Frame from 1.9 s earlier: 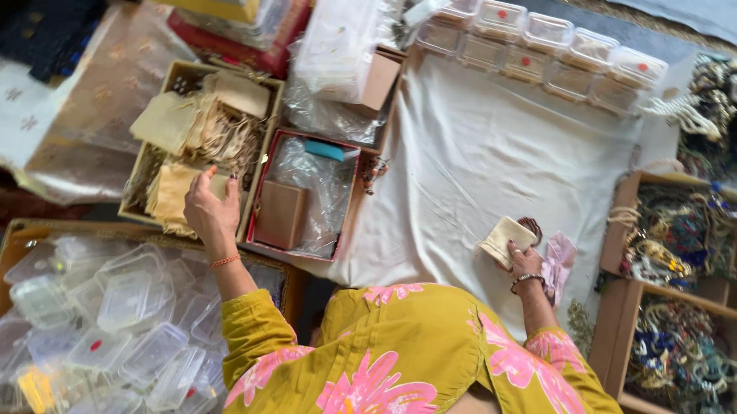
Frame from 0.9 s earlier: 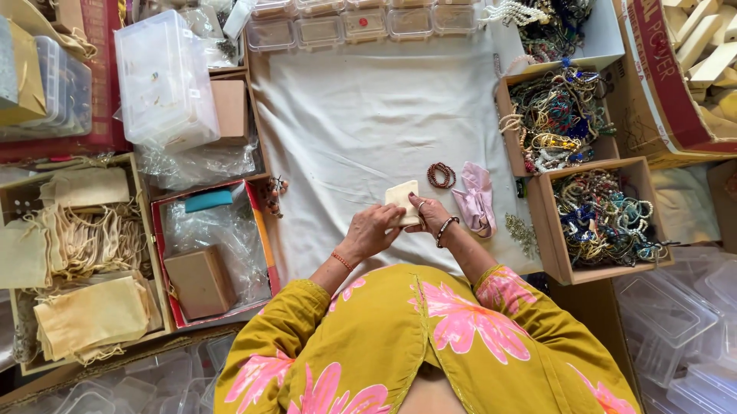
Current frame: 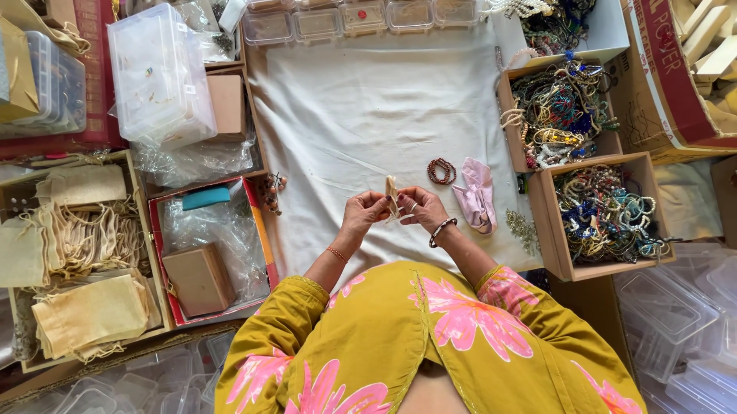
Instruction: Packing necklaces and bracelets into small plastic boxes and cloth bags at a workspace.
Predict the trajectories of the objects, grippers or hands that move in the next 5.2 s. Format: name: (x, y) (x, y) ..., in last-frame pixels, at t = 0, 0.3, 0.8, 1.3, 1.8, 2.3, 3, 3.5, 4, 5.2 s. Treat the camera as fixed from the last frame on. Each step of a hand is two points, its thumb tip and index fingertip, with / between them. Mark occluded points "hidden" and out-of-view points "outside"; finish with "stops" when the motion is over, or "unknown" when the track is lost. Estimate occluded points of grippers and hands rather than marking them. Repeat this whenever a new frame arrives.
small cream drawstring pouch: (391, 198) (389, 196) (375, 188) (362, 180) (365, 186) (362, 185) (374, 183) (370, 179) (378, 173) (376, 201)
brown bead bracelet: (441, 171) (441, 171) (441, 171) (435, 174) (435, 177) (386, 197) (398, 199) (392, 199) (397, 195) hidden
left hand: (387, 197)/(390, 199) (386, 201)/(381, 203) (367, 188)/(368, 189) (370, 186)/(370, 183) (382, 202)/(380, 189) (380, 201)/(379, 186) (385, 201)/(392, 189) (386, 193)/(387, 184) (389, 193)/(394, 177) (364, 187)/(381, 176)
right hand: (402, 197)/(398, 195) (401, 200)/(400, 200) (416, 189)/(417, 190) (433, 188)/(438, 182) (430, 190)/(435, 186) (393, 194)/(391, 199) (391, 201)/(390, 202) (393, 193)/(402, 189) (394, 188)/(397, 191) (395, 207)/(398, 202)

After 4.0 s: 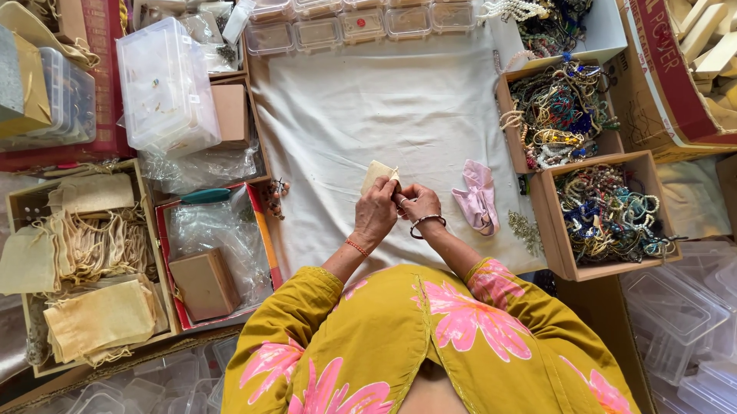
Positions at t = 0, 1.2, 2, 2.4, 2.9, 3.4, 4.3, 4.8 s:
small cream drawstring pouch: (379, 178) (377, 206) (399, 211) (390, 218) (389, 219) (389, 220) (389, 203) (391, 207)
left hand: (390, 198)/(395, 183) (365, 192)/(382, 181) (389, 212)/(391, 202) (365, 213)/(358, 191) (374, 200)/(365, 191) (381, 204)/(380, 203) (379, 197)/(382, 189) (378, 211)/(379, 213)
right hand: (395, 194)/(398, 197) (396, 212)/(399, 208) (407, 202)/(407, 196) (429, 195)/(431, 188) (417, 209)/(423, 203) (402, 207)/(406, 203) (398, 202)/(402, 195) (411, 208)/(407, 208)

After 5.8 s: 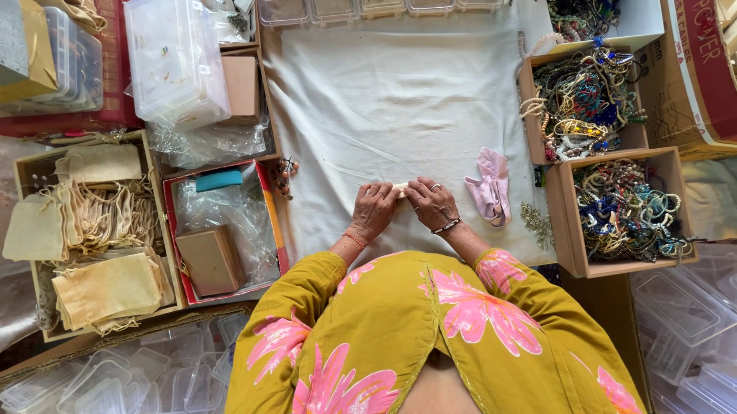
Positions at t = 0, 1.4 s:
left hand: (395, 199)/(396, 191) (399, 185)/(399, 170)

